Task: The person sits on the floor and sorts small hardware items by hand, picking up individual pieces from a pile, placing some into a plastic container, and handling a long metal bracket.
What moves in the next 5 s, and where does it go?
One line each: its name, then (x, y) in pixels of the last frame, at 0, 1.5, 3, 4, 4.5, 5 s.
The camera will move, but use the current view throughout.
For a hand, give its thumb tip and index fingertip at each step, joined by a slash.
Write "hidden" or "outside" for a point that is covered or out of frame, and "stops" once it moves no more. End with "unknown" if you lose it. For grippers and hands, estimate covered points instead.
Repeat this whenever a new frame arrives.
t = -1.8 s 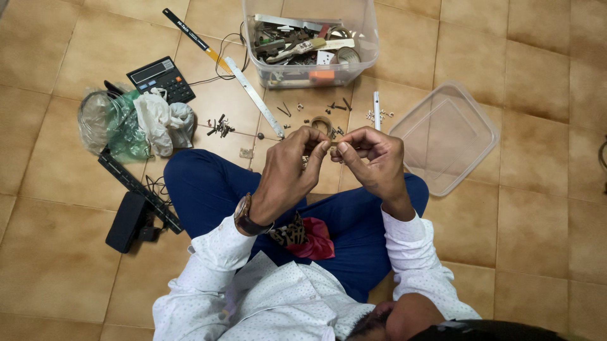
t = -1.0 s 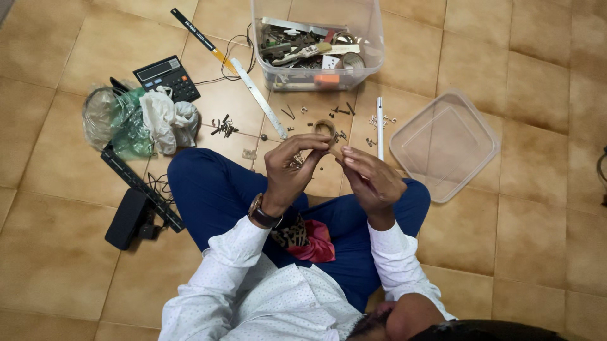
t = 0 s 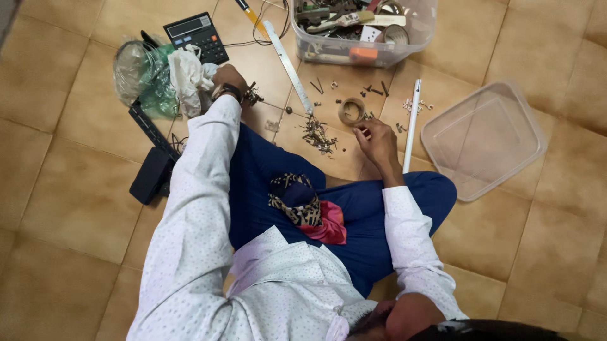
left hand: (243, 82)/(233, 76) (304, 126)/(305, 125) (316, 131)/(314, 128) (305, 124)/(305, 124) (306, 124)/(308, 126) (310, 123)/(308, 120)
right hand: (355, 130)/(356, 126) (340, 146)/(340, 142) (382, 121)/(380, 120) (314, 135)/(314, 128) (317, 132)/(317, 129) (324, 124)/(321, 124)

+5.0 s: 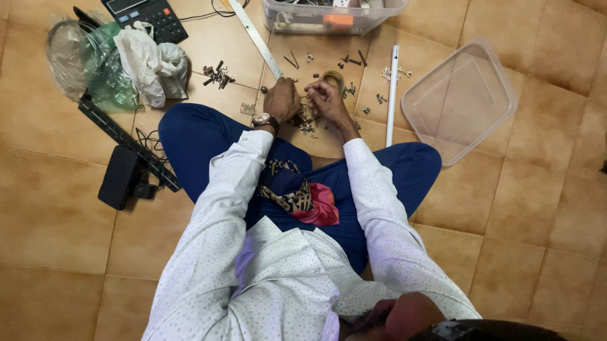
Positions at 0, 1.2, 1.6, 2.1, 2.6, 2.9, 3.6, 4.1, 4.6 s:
left hand: (293, 92)/(291, 88) (305, 85)/(308, 75) (305, 86)/(308, 76) (306, 87)/(309, 76) (307, 89)/(309, 79) (308, 89)/(308, 85) (206, 43)/(207, 45) (216, 52)/(215, 51) (285, 95)/(284, 92)
right hand: (309, 92)/(306, 92) (313, 83)/(313, 75) (312, 85)/(313, 76) (314, 86)/(320, 67) (312, 88)/(316, 73) (314, 90)/(318, 85) (366, 90)/(367, 92) (352, 75)/(355, 75) (311, 89)/(315, 85)

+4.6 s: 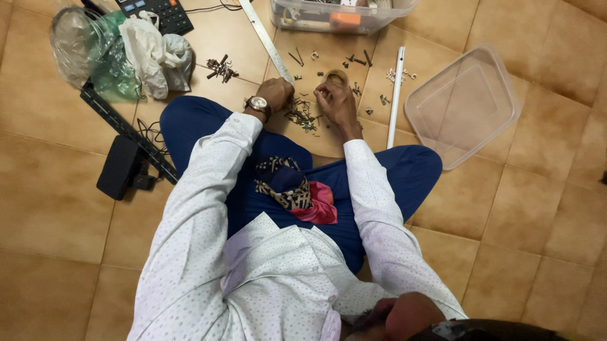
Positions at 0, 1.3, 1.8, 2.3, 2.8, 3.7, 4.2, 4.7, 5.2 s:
small round metal knob: (269, 87) (269, 87) (269, 87) (269, 87) (269, 87) (269, 87) (269, 87) (269, 87) (270, 74)
left hand: (289, 97)/(288, 94) (315, 81)/(318, 81) (315, 83)/(319, 85) (314, 83)/(319, 86) (313, 81)/(318, 85) (316, 86)/(317, 80) (269, 66)/(268, 66) (225, 50)/(226, 51) (264, 76)/(266, 79)
right hand: (316, 93)/(320, 89) (321, 84)/(323, 75) (321, 85)/(323, 77) (319, 85)/(321, 76) (317, 85)/(317, 77) (320, 83)/(322, 75) (325, 80)/(324, 74) (321, 87)/(322, 82) (320, 92)/(323, 87)

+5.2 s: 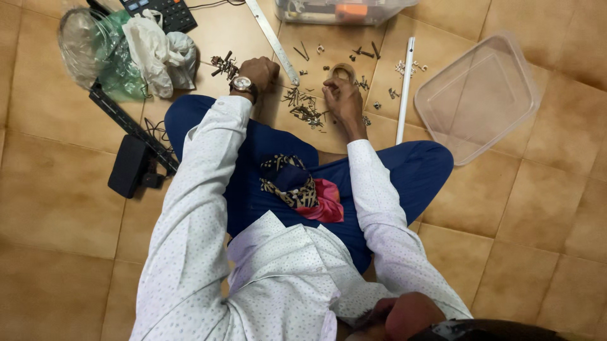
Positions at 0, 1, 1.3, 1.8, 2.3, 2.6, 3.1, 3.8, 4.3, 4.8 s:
small round metal knob: (272, 71) (275, 43) (278, 40) (280, 39) (264, 48) (256, 53) (243, 60) stops
left hand: (269, 73)/(270, 75) (273, 50)/(265, 32) (275, 45)/(275, 32) (275, 36)/(279, 40) (239, 50)/(240, 50) (247, 53)/(248, 54) (295, 83)/(295, 84) (234, 50)/(234, 49) (308, 108)/(307, 103) (311, 109)/(310, 107)
right hand: (324, 89)/(327, 83) (322, 94)/(325, 89) (322, 95)/(325, 90) (322, 95)/(325, 90) (321, 96)/(324, 90) (320, 96)/(324, 91) (319, 97)/(321, 93) (319, 119)/(322, 112) (322, 114)/(324, 114) (327, 98)/(326, 98)

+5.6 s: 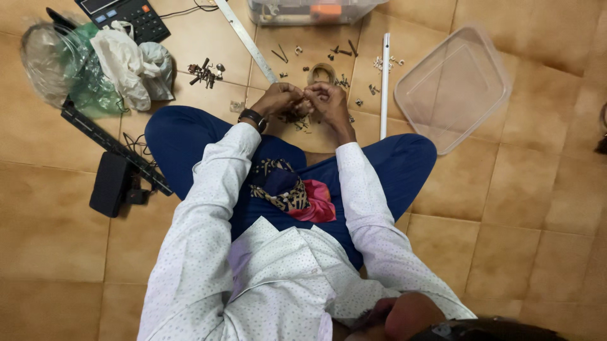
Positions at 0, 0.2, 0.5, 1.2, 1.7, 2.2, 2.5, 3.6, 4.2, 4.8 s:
long white metal bracket: (385, 88) (385, 88) (385, 88) (398, 83) (378, 59) (315, 104) (319, 107) (305, 103) (400, 106) (402, 113)
small white cable clip: (304, 92) (304, 90) (309, 82) (312, 74) (307, 62) (313, 77) (314, 84) hidden (323, 95) (319, 94)
left hand: (301, 93)/(302, 97) (302, 93)/(303, 93) (307, 85)/(310, 82) (309, 79)/(314, 72) (304, 70)/(308, 62) (308, 81)/(317, 78) (308, 89)/(318, 83) (315, 95)/(321, 91) (326, 97)/(317, 93) (322, 96)/(317, 93)
right hand: (306, 94)/(306, 90) (310, 92)/(307, 88) (386, 85)/(395, 85) (393, 94)/(408, 87) (382, 73)/(398, 51) (325, 122)/(337, 98) (328, 127)/(338, 103) (319, 127)/(327, 104) (397, 99)/(401, 103) (398, 110)/(412, 105)

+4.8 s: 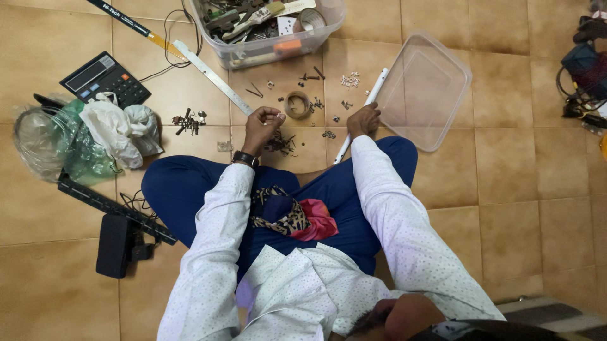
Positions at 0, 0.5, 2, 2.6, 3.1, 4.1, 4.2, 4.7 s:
long white metal bracket: (361, 116) (345, 118) stops
left hand: (283, 117)/(278, 114) (281, 123)/(282, 119) (341, 89)/(340, 72) (292, 88)/(290, 75) (221, 135)/(219, 128) (241, 133)/(238, 127) (241, 133)/(238, 124) (235, 125)/(239, 119)
right hand: (360, 114)/(371, 107) (372, 91)/(374, 87) (345, 89)/(349, 70) (353, 70)/(360, 57) (270, 125)/(269, 116) (245, 130)/(242, 123) (245, 128)/(243, 119) (248, 125)/(243, 122)

